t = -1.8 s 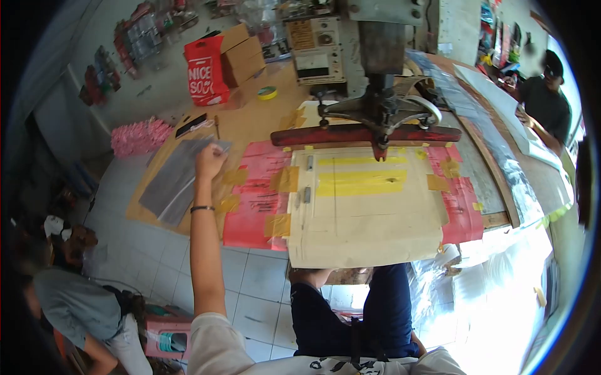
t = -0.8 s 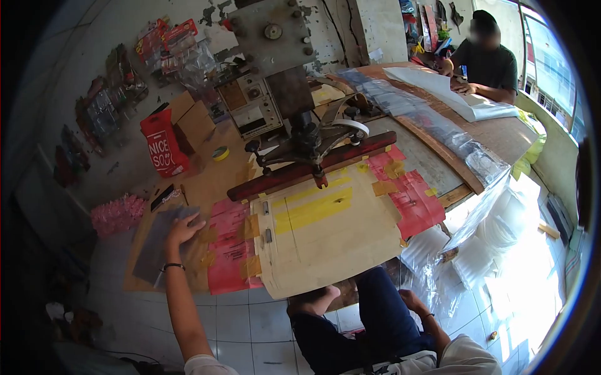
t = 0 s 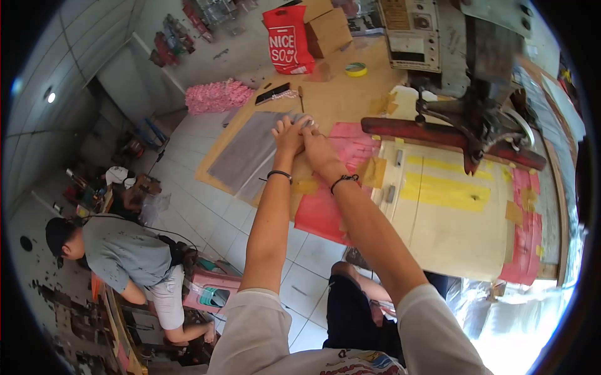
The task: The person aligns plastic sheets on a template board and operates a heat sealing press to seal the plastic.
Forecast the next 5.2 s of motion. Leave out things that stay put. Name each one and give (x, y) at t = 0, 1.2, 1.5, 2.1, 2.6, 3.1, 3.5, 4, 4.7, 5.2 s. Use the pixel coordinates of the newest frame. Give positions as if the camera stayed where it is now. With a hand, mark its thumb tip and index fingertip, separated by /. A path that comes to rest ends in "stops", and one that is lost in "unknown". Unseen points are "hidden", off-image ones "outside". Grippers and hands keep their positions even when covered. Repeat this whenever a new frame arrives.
left hand: (318, 132)/(307, 121) (316, 131)/(314, 120) (315, 130)/(313, 120) (316, 130)/(315, 120) (314, 125)/(313, 119) (314, 123)/(311, 121) (312, 119)/(310, 119) (307, 109)/(307, 114) (312, 115)/(312, 119) (311, 115)/(312, 117)
right hand: (301, 142)/(301, 128) (312, 137)/(317, 130) (314, 137)/(317, 129) (314, 140)/(318, 130) (313, 139)/(318, 130) (312, 139)/(317, 129) (313, 140)/(315, 127) (314, 140)/(315, 127) (311, 142)/(316, 129) (308, 141)/(315, 125)

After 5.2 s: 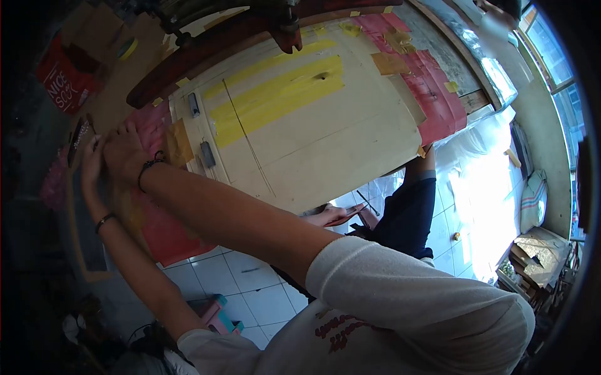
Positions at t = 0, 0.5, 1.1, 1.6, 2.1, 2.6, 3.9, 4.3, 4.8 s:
clear plastic sheet: hidden hidden (91, 205) (83, 173) (96, 158) (91, 136) (74, 153) (83, 183) (98, 206)
thin transparent protective film: hidden hidden (88, 164) (63, 178) (93, 159) (61, 156) (32, 209) hidden hidden
left hand: (103, 136)/(108, 135) (87, 142)/(91, 145) (73, 141)/(81, 139) (70, 219)/(72, 215) (105, 146)/(109, 140) (58, 173)/(58, 164) unknown
right hand: (114, 165)/(110, 143) (113, 163)/(112, 150) (96, 151)/(105, 143) (98, 148)/(99, 143) (98, 137)/(106, 126) (104, 145)/(102, 136) (93, 150)/(104, 151) (100, 170)/(105, 157) (96, 166)/(107, 158)

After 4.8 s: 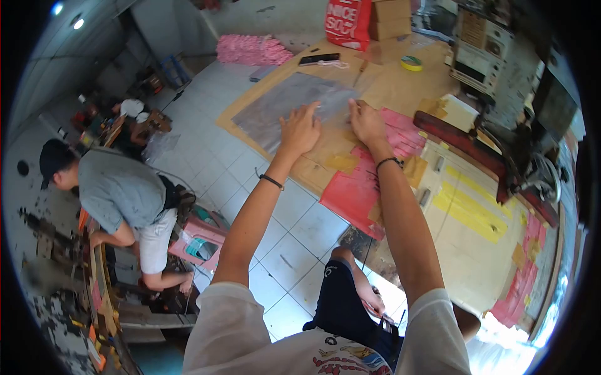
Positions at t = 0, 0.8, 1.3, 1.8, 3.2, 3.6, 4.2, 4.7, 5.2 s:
clear plastic sheet: (315, 117) (423, 193) (472, 261) (471, 257) (476, 257) (468, 251) (465, 249) (465, 244) (462, 243)
left hand: (317, 119)/(313, 104) (325, 114)/(330, 86) (457, 331)/(481, 302) (459, 289)/(473, 249) (469, 228)/(477, 190) (469, 219)/(477, 184) (469, 217)/(463, 173) (469, 200)/(462, 161) (469, 194)/(459, 153)
right hand: (349, 103)/(354, 108) (481, 256)/(478, 242) (493, 294)/(498, 273) (525, 255)/(531, 242) (502, 264)/(506, 234) (509, 243)/(518, 216) (507, 239)/(515, 214) (509, 232)/(517, 206) (514, 225)/(517, 203)

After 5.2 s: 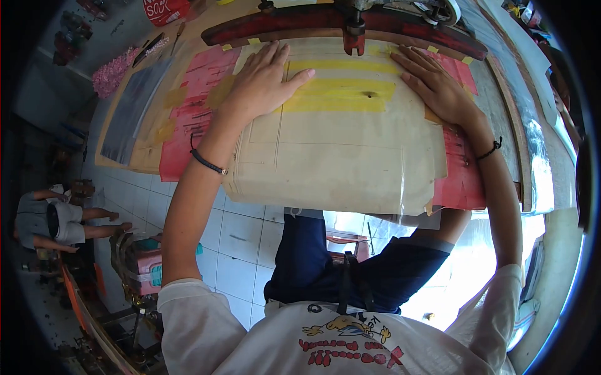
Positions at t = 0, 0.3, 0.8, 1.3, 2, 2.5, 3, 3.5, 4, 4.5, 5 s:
clear plastic sheet: (343, 133) (342, 129) (341, 129) (333, 131) (337, 131) (331, 131) (330, 135) (332, 138) (327, 130) (332, 129) (343, 127)
left hand: (310, 75)/(280, 42) (309, 72)/(279, 43) (302, 69)/(274, 44) (289, 68)/(262, 44) (280, 76)/(267, 52) (260, 82)/(263, 62) (269, 96)/(264, 63) (269, 96)/(266, 65) (260, 98)/(257, 78) (259, 93)/(259, 77) (250, 93)/(257, 78)
right hand: (406, 79)/(399, 53) (413, 83)/(412, 58) (414, 80)/(414, 56) (415, 83)/(413, 60) (416, 84)/(412, 59) (414, 93)/(411, 61) (415, 96)/(410, 61) (415, 96)/(409, 63) (423, 91)/(424, 91) (434, 86)/(437, 89) (451, 76)/(450, 79)

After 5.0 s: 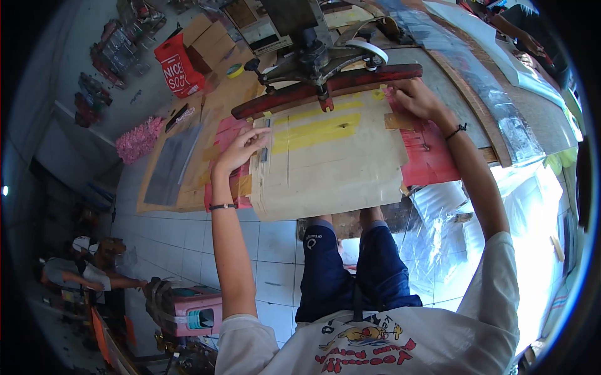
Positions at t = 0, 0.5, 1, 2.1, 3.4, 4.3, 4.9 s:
clear plastic sheet: (331, 153) (328, 154) (321, 163) (326, 148) (324, 149) (320, 152) (315, 152)
left hand: (266, 142)/(269, 132) (261, 162)/(256, 150) (245, 158)/(245, 153) (239, 158)/(240, 158) stops
right hand: (396, 91)/(398, 94) (384, 112)/(386, 108) (384, 91)/(387, 88) (391, 103)/(397, 106) (383, 121)/(394, 126) (381, 116)/(394, 124) (377, 111)/(396, 120)

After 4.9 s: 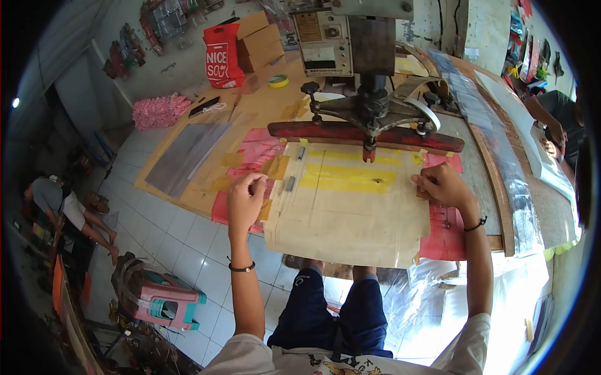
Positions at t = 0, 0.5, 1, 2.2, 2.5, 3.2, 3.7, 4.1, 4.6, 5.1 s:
clear plastic sheet: (346, 200) (344, 198) (353, 202) (348, 200) (350, 203) (353, 208) stops
left hand: (264, 179)/(263, 178) (265, 179)/(263, 180) (281, 187)/(275, 171) (316, 168)/(307, 152) (317, 165)/(308, 161) (325, 189)/(319, 176) (330, 187)/(324, 173) (325, 178)/(323, 172) (313, 178)/(323, 168) (323, 187)/(321, 179)
right hand: (416, 178)/(429, 191) (421, 165)/(427, 179) (416, 176)/(414, 164) (409, 184)/(409, 174) (414, 190)/(409, 184) (410, 189)/(416, 172) (411, 191)/(414, 177) (418, 180)/(420, 177) (415, 182)/(415, 173) (412, 190)/(407, 180)

